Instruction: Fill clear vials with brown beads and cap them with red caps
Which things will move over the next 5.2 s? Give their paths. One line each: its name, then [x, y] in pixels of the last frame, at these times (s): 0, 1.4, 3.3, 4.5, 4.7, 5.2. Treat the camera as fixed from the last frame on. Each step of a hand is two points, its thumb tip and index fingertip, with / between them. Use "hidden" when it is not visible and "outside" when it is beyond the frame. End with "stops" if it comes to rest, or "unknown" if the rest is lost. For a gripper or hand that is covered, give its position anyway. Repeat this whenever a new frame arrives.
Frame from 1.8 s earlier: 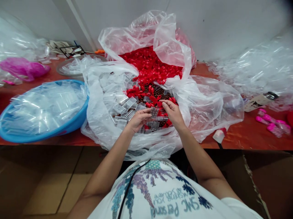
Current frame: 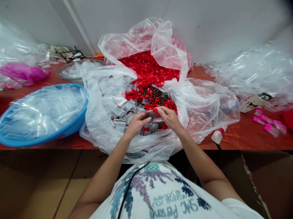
clear vials of brown beads: [152, 116] [150, 124] hidden [128, 134] [97, 162] [97, 175]
red plastic caps: [155, 111] [150, 118] hidden [127, 131] [96, 158] [95, 174]
red-capped vial of beads: [146, 129] [146, 129] [146, 129] [136, 130] [107, 157] hidden
left hand: [153, 119]/[153, 111] [143, 109]/[158, 117] unknown
right hand: [159, 109]/[154, 110] [150, 128]/[150, 116] [163, 127]/[160, 123] [137, 130]/[130, 125] [148, 125]/[143, 121] [147, 128]/[146, 122]

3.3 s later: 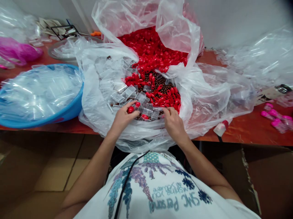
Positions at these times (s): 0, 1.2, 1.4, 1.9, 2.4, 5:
clear vials of brown beads: hidden [127, 121] [95, 147] [97, 158] [99, 166] hidden
red plastic caps: hidden [126, 118] [94, 143] [95, 157] [95, 166] hidden
red-capped vial of beads: [146, 114] [136, 116] [106, 142] hidden hidden hidden
right hand: [164, 116]/[161, 112] [136, 118]/[129, 112] [148, 113]/[143, 109] [148, 117]/[146, 110] [151, 118]/[153, 109] unknown

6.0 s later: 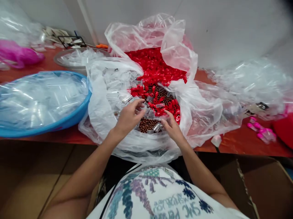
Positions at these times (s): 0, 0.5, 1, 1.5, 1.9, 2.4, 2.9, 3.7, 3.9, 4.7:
clear vials of brown beads: hidden hidden [143, 117] [151, 116] [148, 110] [145, 108] [145, 110] [153, 118] [153, 120] [154, 121]
red plastic cap: hidden hidden hidden hidden hidden [151, 104] [157, 102] [156, 112] [156, 114] [156, 114]
left hand: [143, 113]/[145, 105] [144, 116]/[149, 113] [142, 123]/[147, 113] [152, 117]/[151, 112] [151, 115]/[151, 107] [148, 112]/[147, 104] [148, 114]/[148, 107] [152, 117]/[155, 112] [153, 118]/[155, 113] [155, 119]/[154, 110]
right hand: [163, 121]/[164, 111] [159, 123]/[156, 119] [148, 122]/[145, 118] [150, 119]/[151, 109] [165, 106]/[160, 105] [153, 106]/[152, 103] [158, 105]/[156, 100] [160, 115]/[153, 108] [163, 117]/[154, 111] [152, 128]/[155, 111]

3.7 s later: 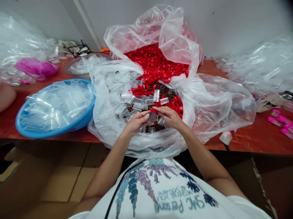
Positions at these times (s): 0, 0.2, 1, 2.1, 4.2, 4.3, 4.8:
clear vials of brown beads: [152, 117] [152, 119] [153, 120] [140, 117] hidden [153, 132] [154, 126]
red plastic cap: [154, 111] [155, 113] [154, 113] [139, 111] hidden [154, 126] [154, 121]
red plastic cap: hidden hidden hidden [151, 117] [162, 109] [165, 109] [158, 118]
left hand: [150, 116]/[154, 111] [151, 118]/[155, 112] [153, 119]/[153, 109] [136, 106]/[145, 103] [158, 164]/[159, 167] [148, 121]/[159, 125] [152, 113]/[161, 114]
right hand: [159, 113]/[152, 108] [162, 115]/[153, 110] [152, 127]/[154, 110] [152, 122]/[151, 123] [169, 112]/[167, 106] [173, 115]/[173, 108] [157, 129]/[151, 120]

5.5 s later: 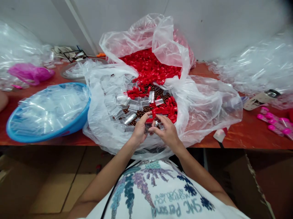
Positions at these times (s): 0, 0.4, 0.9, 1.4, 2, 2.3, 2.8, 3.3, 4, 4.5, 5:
clear vials of brown beads: [149, 126] [149, 127] [151, 123] [152, 121] [149, 122] [150, 125] [150, 130] hidden hidden hidden hidden
red plastic cap: [149, 121] [149, 121] [152, 117] [153, 116] [149, 114] [149, 117] [149, 124] hidden hidden hidden hidden
left hand: [149, 114]/[155, 113] [141, 110]/[155, 113] [150, 114]/[157, 114] [155, 123]/[154, 111] [152, 119]/[149, 111] [144, 112]/[147, 111] [149, 119]/[150, 115] [140, 120]/[145, 119] [143, 125]/[145, 123] [140, 117]/[143, 110] [149, 119]/[149, 114]
right hand: [151, 128]/[154, 116] [146, 136]/[148, 117] [149, 131]/[151, 113] [159, 117]/[156, 111] [148, 131]/[153, 108] [149, 130]/[150, 113] [146, 137]/[146, 121] [154, 128]/[152, 122] [156, 123]/[157, 123] [149, 123]/[147, 115] [161, 113]/[158, 110]

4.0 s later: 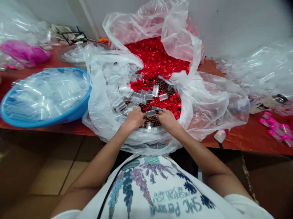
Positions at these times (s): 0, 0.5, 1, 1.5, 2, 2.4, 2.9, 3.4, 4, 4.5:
clear vials of brown beads: hidden [146, 112] [152, 113] [151, 113] [153, 114] [154, 115] [153, 119] stops
red plastic caps: hidden hidden [162, 106] [162, 106] [158, 104] [153, 108] [153, 111] stops
left hand: [145, 119]/[146, 117] [143, 110]/[146, 103] [152, 114]/[152, 109] [151, 115]/[152, 110] [153, 116]/[154, 110] [154, 117]/[155, 112] [154, 117]/[155, 114] [154, 120]/[155, 117] [154, 121]/[156, 119] [153, 119]/[152, 115]
right hand: [158, 118]/[158, 118] [150, 118]/[149, 109] [165, 108]/[161, 105] [165, 107]/[161, 105] [160, 107]/[160, 103] [158, 112]/[156, 105] [155, 119]/[154, 108] [159, 119]/[154, 112] [158, 119]/[156, 114] [151, 124]/[157, 107]

